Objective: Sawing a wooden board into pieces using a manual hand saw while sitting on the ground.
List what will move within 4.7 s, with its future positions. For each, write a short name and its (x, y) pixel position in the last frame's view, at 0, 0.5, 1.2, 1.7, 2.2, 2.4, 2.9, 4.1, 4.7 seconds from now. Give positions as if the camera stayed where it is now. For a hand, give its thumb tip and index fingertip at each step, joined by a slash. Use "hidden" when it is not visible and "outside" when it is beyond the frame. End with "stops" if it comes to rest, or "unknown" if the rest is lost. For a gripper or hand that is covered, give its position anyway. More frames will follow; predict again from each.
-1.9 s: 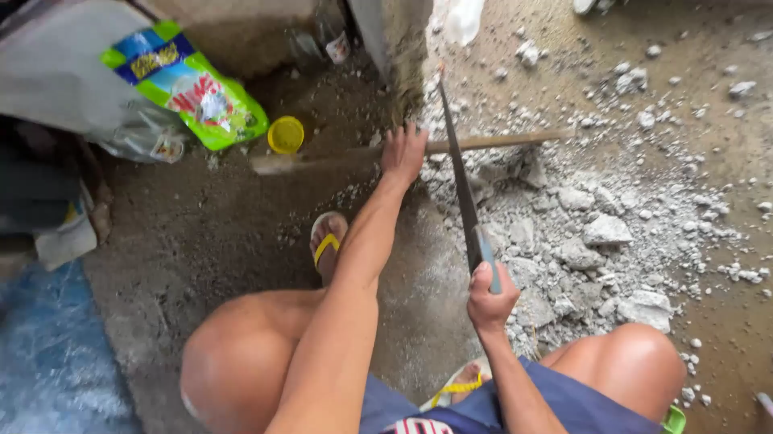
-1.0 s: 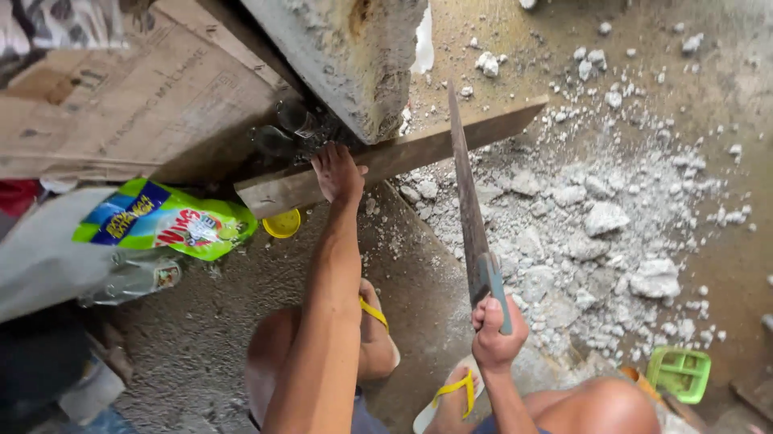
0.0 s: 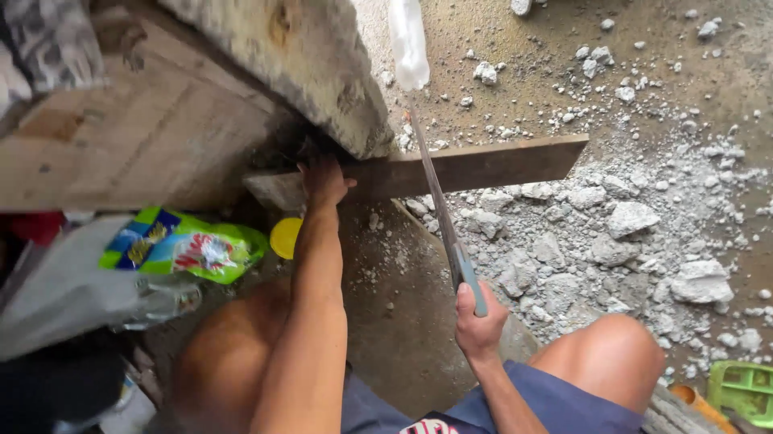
hand saw with grey handle: (443, 217) (420, 199) (428, 232) (419, 221) (421, 216) (423, 220) (416, 217) (406, 228) (413, 270)
dark wooden board: (419, 171) (427, 175) (408, 185) (402, 169) (405, 175) (405, 174) (404, 179) stops
left hand: (357, 181)/(329, 153) (374, 179)/(348, 201) (376, 185)/(346, 162) (366, 176)/(337, 158) (365, 182)/(340, 167) (367, 183)/(339, 169) (367, 187)/(341, 166) (381, 185)/(353, 169) (378, 182)/(353, 165)
right hand: (466, 286)/(462, 307) (413, 260)/(405, 278) (435, 276)/(430, 296) (429, 272)/(422, 295) (430, 279)/(428, 303) (434, 283)/(429, 303) (428, 278)/(426, 295) (405, 282)/(403, 303) (414, 353)/(412, 376)

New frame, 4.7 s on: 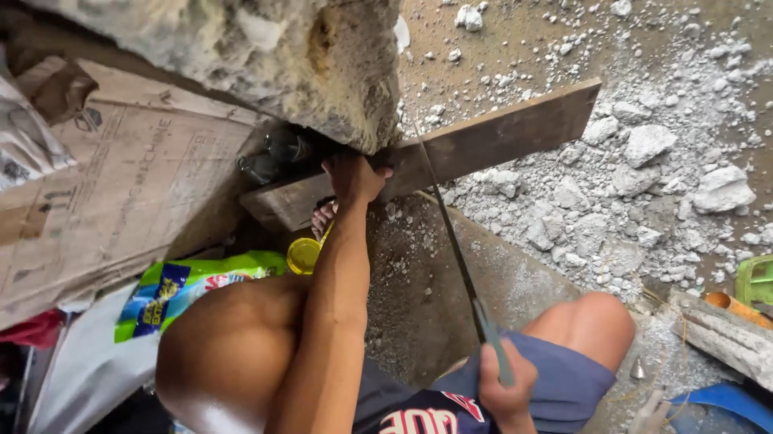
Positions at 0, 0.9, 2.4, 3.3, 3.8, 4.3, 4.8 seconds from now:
hand saw with grey handle: (459, 259) (438, 210) (436, 200) (420, 140) (423, 152) (435, 202) (443, 226)
right hand: (486, 346)/(488, 369) (455, 270)/(455, 276) (453, 258)/(456, 257) (425, 182)/(431, 202) (437, 202)/(439, 225) (455, 261)/(452, 256) (466, 291)/(461, 302)

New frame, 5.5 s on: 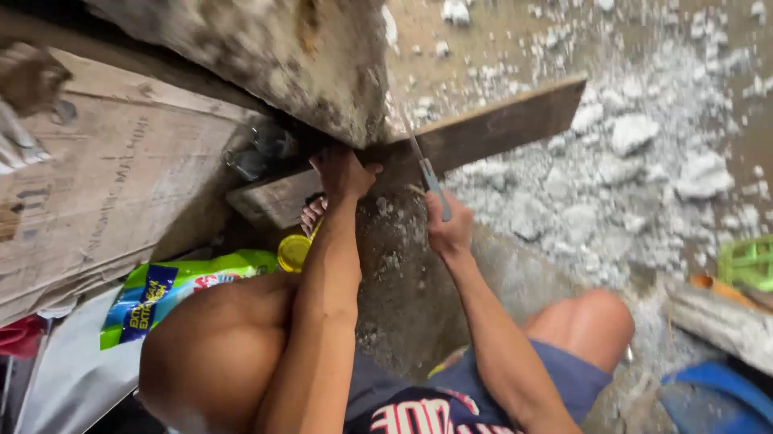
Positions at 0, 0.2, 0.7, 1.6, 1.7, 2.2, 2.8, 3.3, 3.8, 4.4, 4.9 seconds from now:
hand saw with grey handle: (418, 151) (454, 248) (442, 225) (425, 167) (426, 175) (424, 172) (433, 200) (435, 203) (431, 195) (451, 250) (451, 255)
right hand: (431, 191)/(431, 191) (483, 330)/(482, 349) (463, 296)/(457, 293) (435, 207)/(440, 230) (437, 223)/(445, 225) (440, 220)/(436, 234) (454, 264)/(453, 251) (455, 262)/(462, 249) (446, 244)/(448, 239) (473, 331)/(481, 321) (483, 339)/(479, 352)

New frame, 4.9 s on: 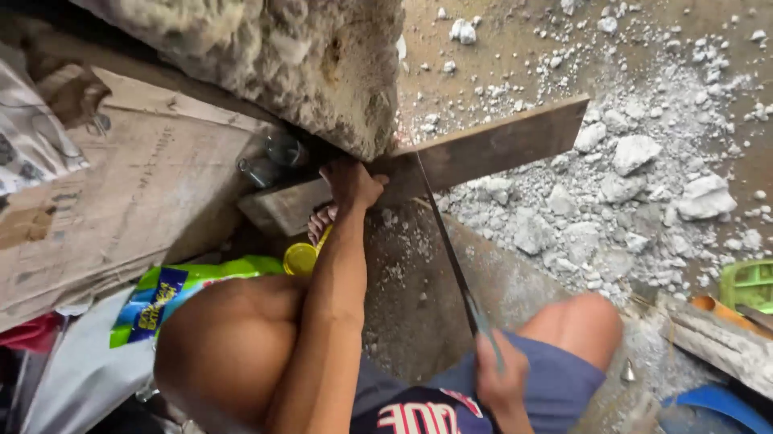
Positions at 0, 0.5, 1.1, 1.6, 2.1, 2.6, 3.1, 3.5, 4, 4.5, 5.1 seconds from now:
hand saw with grey handle: (453, 259) (457, 264) (458, 272) (452, 255) (453, 262) (450, 249) (446, 245) (457, 282) (457, 274) (458, 280) (452, 259)
right hand: (485, 342)/(480, 356) (488, 346)/(480, 343) (494, 367)/(496, 387) (485, 341)/(484, 354) (482, 346)/(485, 354) (482, 327)/(482, 321) (475, 319)/(469, 316) (492, 374)/(499, 401) (490, 352)/(491, 378) (487, 363)/(488, 384) (483, 326)/(484, 345)

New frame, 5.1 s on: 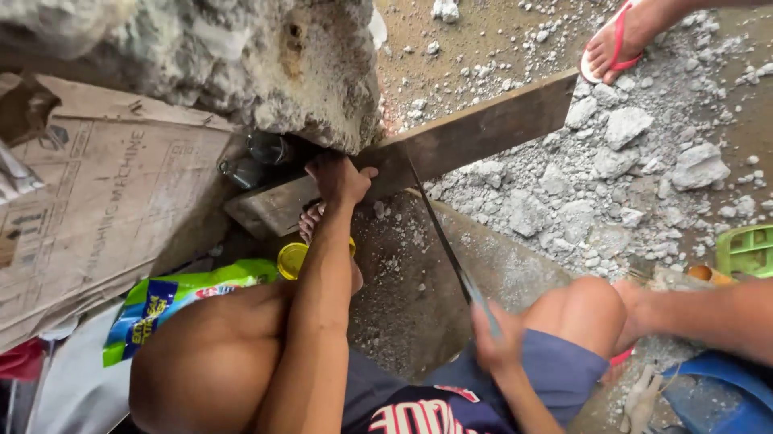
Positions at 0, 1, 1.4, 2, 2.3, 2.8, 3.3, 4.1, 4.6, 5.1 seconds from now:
hand saw with grey handle: (444, 244) (442, 242) (451, 260) (450, 265) (433, 226) (431, 221) (433, 208) (458, 275) (442, 254) (458, 291)
right hand: (480, 309)/(481, 329) (471, 309)/(473, 328) (486, 341)/(487, 360) (476, 336)/(481, 355) (446, 272)/(446, 288) (436, 257)/(443, 272) (436, 250)/(443, 267) (477, 336)/(487, 359) (451, 308)/(461, 331) (475, 359)/(470, 374)

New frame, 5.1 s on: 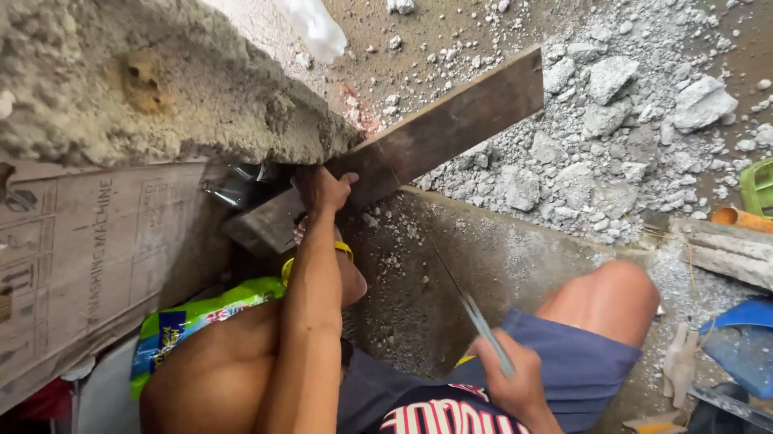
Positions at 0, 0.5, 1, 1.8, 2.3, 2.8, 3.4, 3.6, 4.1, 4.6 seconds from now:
hand saw with grey handle: (449, 275) (442, 258) (430, 238) (412, 206) (426, 228) (449, 275) (438, 253) (408, 198) (408, 199) (410, 208)
dark wooden board: (390, 158) (391, 159) (391, 162) (391, 162) (388, 165) (389, 165) (379, 172) (375, 168) (372, 167) (388, 171)
left hand: (356, 177)/(313, 158) (358, 175)/(320, 166) (359, 175)/(318, 155) (361, 176)/(323, 163) (361, 177)/(320, 165) (360, 175)/(322, 166) (357, 177)/(332, 175) (356, 175)/(323, 175) (357, 178)/(333, 185) (358, 182)/(325, 171)
right hand: (475, 340)/(474, 356) (473, 324)/(485, 345) (457, 298)/(466, 316) (426, 236)/(434, 256) (453, 274)/(458, 292) (477, 327)/(490, 352) (448, 294)/(454, 311) (407, 224)/(419, 244) (405, 224)/(417, 245) (414, 235)/(427, 255)

